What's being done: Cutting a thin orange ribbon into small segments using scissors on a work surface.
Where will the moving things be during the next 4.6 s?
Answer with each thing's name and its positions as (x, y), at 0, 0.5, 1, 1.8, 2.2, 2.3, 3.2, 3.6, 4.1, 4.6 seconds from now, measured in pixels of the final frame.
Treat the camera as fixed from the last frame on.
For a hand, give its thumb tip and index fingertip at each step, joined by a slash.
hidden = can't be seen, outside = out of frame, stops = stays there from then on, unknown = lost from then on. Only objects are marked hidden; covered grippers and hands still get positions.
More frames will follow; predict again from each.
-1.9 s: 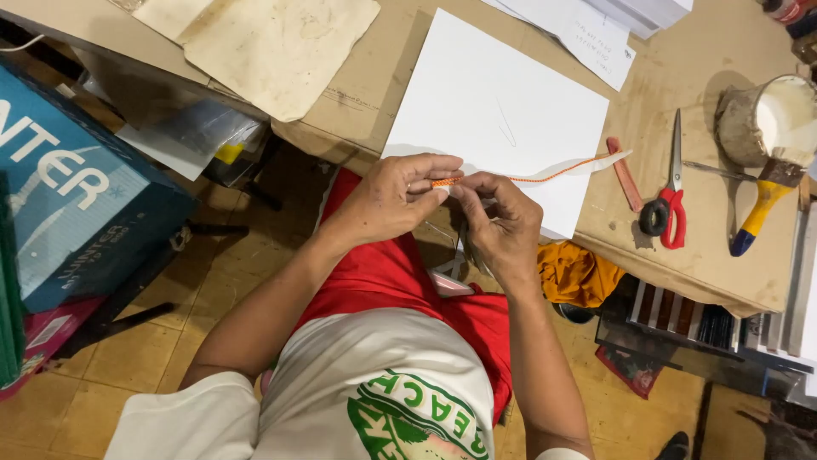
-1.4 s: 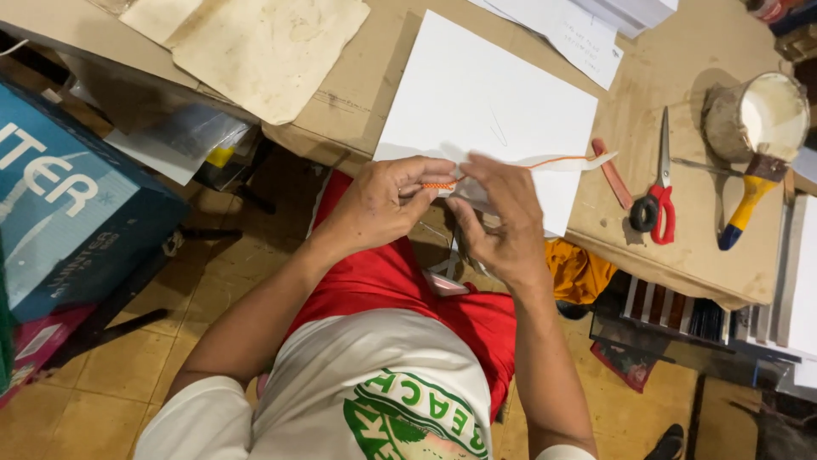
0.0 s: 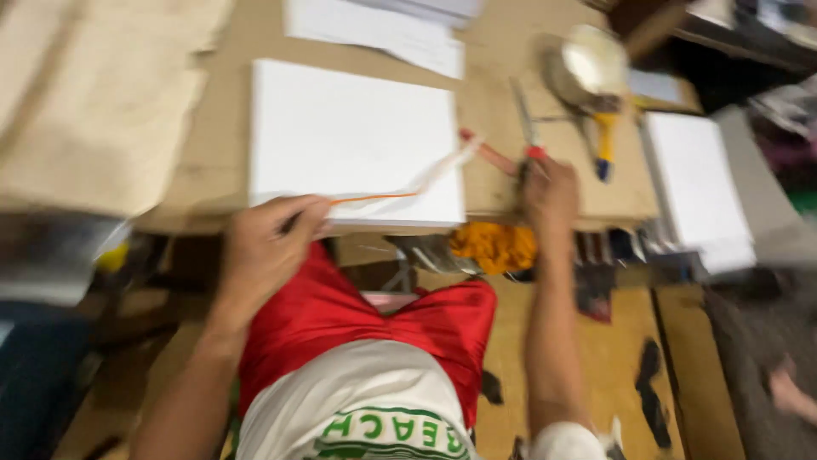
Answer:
red and black scissors: (534, 151) (564, 218) (393, 299) (374, 282) (375, 287) (374, 288) (381, 278) (433, 233) (412, 250) (415, 232)
long orange-edged white ribbon: (408, 194) (406, 187) (418, 187) (415, 196) (415, 199) (407, 175) stops
small orange-edged ribbon piece: hidden hidden hidden hidden hidden (353, 224) (356, 227) (358, 240) (370, 252) (369, 261)
left hand: (322, 206)/(328, 202) (325, 205)/(331, 212) (343, 205)/(350, 209) (344, 220)/(351, 221) (347, 218)/(350, 232) (348, 219)/(352, 230) (348, 225)/(356, 226) (353, 239)/(353, 224) (359, 248)/(360, 241) (370, 269)/(373, 249)
right hand: (535, 170)/(532, 160) (544, 244)/(542, 232) (406, 351)/(408, 351) (375, 334)/(386, 335) (380, 339)/(394, 342) (376, 337)/(392, 341) (372, 330)/(381, 331) (391, 267)/(403, 248) (373, 257)/(384, 243) (375, 264)/(388, 248)

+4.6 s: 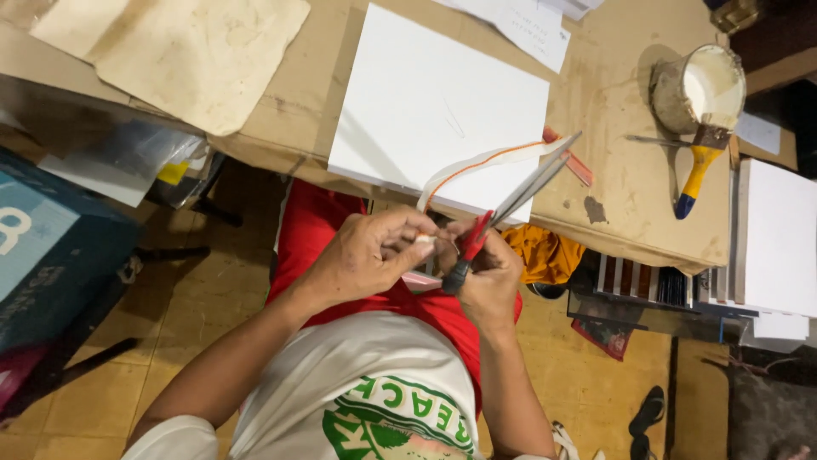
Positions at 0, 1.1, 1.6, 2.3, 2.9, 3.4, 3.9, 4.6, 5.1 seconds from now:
red and black scissors: (490, 221) (506, 207) (456, 163) (456, 164) (446, 169) (450, 170) (450, 176) (453, 310) (442, 265)
long orange-edged white ribbon: (488, 157) (484, 172) (476, 166) (479, 165) (486, 174) (483, 175) (483, 174) (477, 191) (487, 197)
small orange-edged ribbon piece: (426, 240) (428, 228) (397, 196) (395, 195) (396, 198) (397, 203) hidden hidden hidden
left hand: (429, 248)/(435, 229) (399, 204)/(413, 191) (387, 205)/(408, 189) (406, 203)/(413, 188) (405, 201)/(414, 194) (405, 208)/(415, 201) (410, 211)/(413, 199) (404, 179)/(408, 185) (409, 191)/(415, 195)
right hand: (430, 244)/(446, 231) (441, 233)/(456, 212) (410, 208)/(426, 182) (408, 200)/(424, 181) (414, 212)/(421, 187) (419, 212)/(419, 190) (416, 217)/(425, 199) (449, 357)/(445, 352) (436, 320)/(421, 312)

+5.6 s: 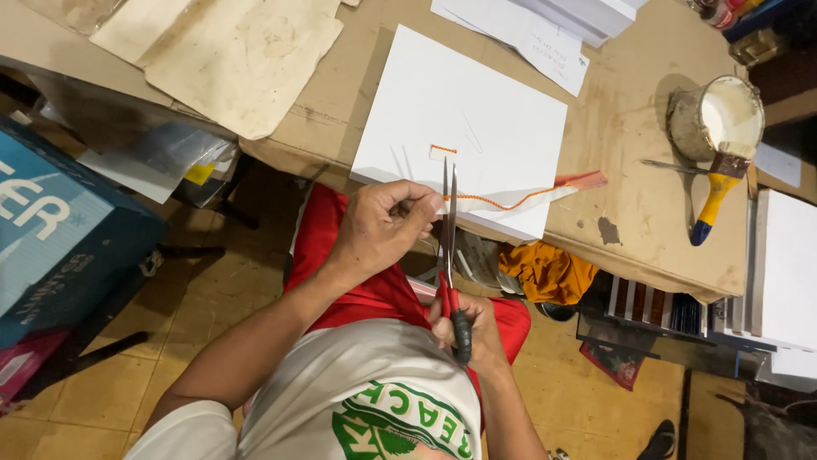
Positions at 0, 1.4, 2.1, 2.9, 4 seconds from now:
red and black scissors: (447, 271) (450, 277) (558, 185) (540, 122) (563, 208)
long orange-edged white ribbon: (507, 208) (509, 220) (537, 184) (507, 145) (502, 221)
small orange-edged ribbon piece: hidden hidden (453, 200) (438, 162) (442, 137)
left hand: (436, 202)/(438, 208) (438, 220)/(444, 227) (447, 205)/(447, 192) (436, 170)/(438, 153) (462, 213)/(464, 190)
right hand: (429, 325)/(427, 320) (423, 323)/(427, 322) (506, 204)/(516, 204) (514, 171)/(531, 174) (505, 225)/(520, 215)

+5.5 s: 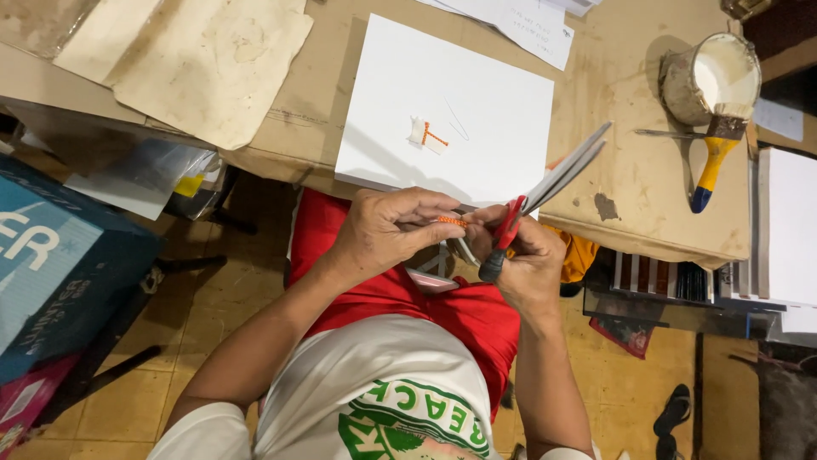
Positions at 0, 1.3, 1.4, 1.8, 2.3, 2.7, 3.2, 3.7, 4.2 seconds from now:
long orange-edged white ribbon: (477, 217) (465, 214) (465, 217) (466, 219) (468, 228) (543, 202) stops
left hand: (455, 231)/(458, 205) (450, 219)/(456, 201) (447, 220)/(456, 206) (448, 229)/(454, 208) (447, 230)/(453, 212) (453, 231)/(463, 219) stops

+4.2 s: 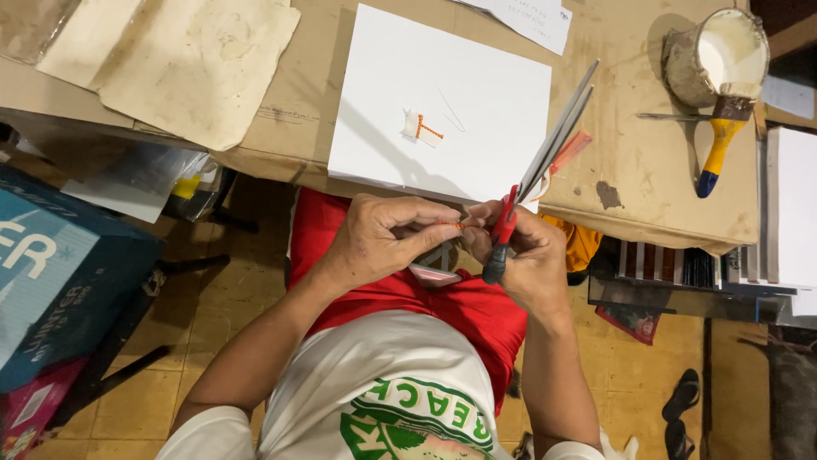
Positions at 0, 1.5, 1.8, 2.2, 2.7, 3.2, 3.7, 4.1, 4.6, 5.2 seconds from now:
red and black scissors: (517, 197) (466, 256) (463, 256) (459, 262) (460, 249) (537, 207) (526, 190) (547, 185) (542, 108) (456, 85)
long orange-edged white ribbon: (539, 192) (532, 211) (523, 208) (517, 209) (526, 200) stops
small orange-edged ribbon piece: hidden hidden hidden hidden hidden (445, 195) (457, 228) (469, 222) hidden hidden
small orange-edged ribbon piece: hidden hidden hidden hidden hidden hidden hidden (456, 235) (398, 210) hidden
left hand: (450, 228)/(459, 212) (462, 186)/(460, 193) (458, 187)/(457, 196) (453, 192)/(454, 194) (453, 184)/(459, 187) (443, 201)/(450, 179) (461, 234)/(460, 219) (447, 233)/(457, 232) (391, 213)/(392, 201) (458, 219)/(460, 217)
right hand: (458, 237)/(470, 217) (458, 317)/(449, 312) (451, 317)/(449, 321) (435, 312)/(442, 320) (433, 298)/(444, 307) (478, 229)/(487, 225) (466, 225)/(480, 211) (484, 220)/(494, 210) (496, 148)/(504, 143) (457, 143)/(462, 133)

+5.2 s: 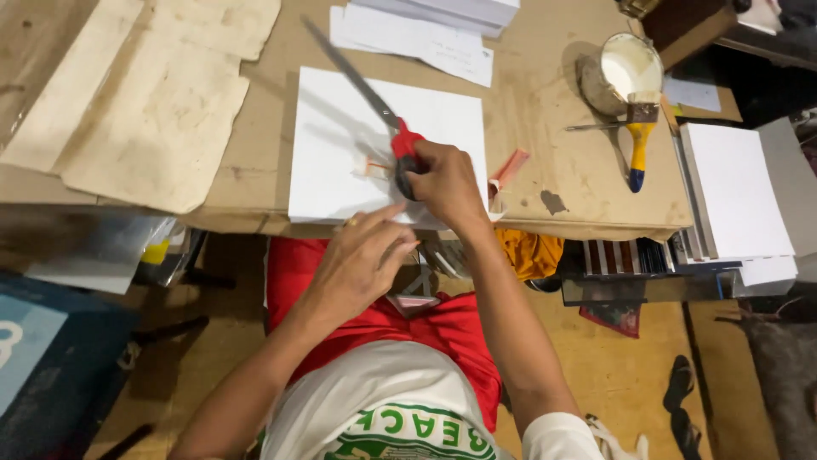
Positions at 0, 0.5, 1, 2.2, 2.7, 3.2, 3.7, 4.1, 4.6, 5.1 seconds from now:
red and black scissors: (397, 128) (605, 180) (493, 221) (480, 252) (486, 219) (474, 226) (469, 230) (467, 234) (467, 234) (483, 234)
long orange-edged white ribbon: (490, 202) (490, 202) (490, 202) (459, 227) (436, 239) (478, 221) (479, 222) (479, 222) (479, 221) (460, 242)
left hand: (411, 245)/(413, 244) (411, 236)/(414, 232) (429, 230)/(436, 231) (424, 223)/(426, 215) (421, 254)/(416, 217) (426, 264)/(428, 231) (428, 262)/(429, 243) (425, 259)/(424, 246) (426, 262)/(425, 249) (428, 264)/(425, 254)
right hand: (407, 178)/(410, 168) (579, 207)/(607, 209) (449, 254)/(456, 252) (449, 245)/(455, 235) (443, 247)/(451, 236) (444, 265)/(451, 257) (444, 270)/(452, 266) (442, 266)/(448, 263) (440, 265)/(446, 260) (446, 257)/(453, 251)

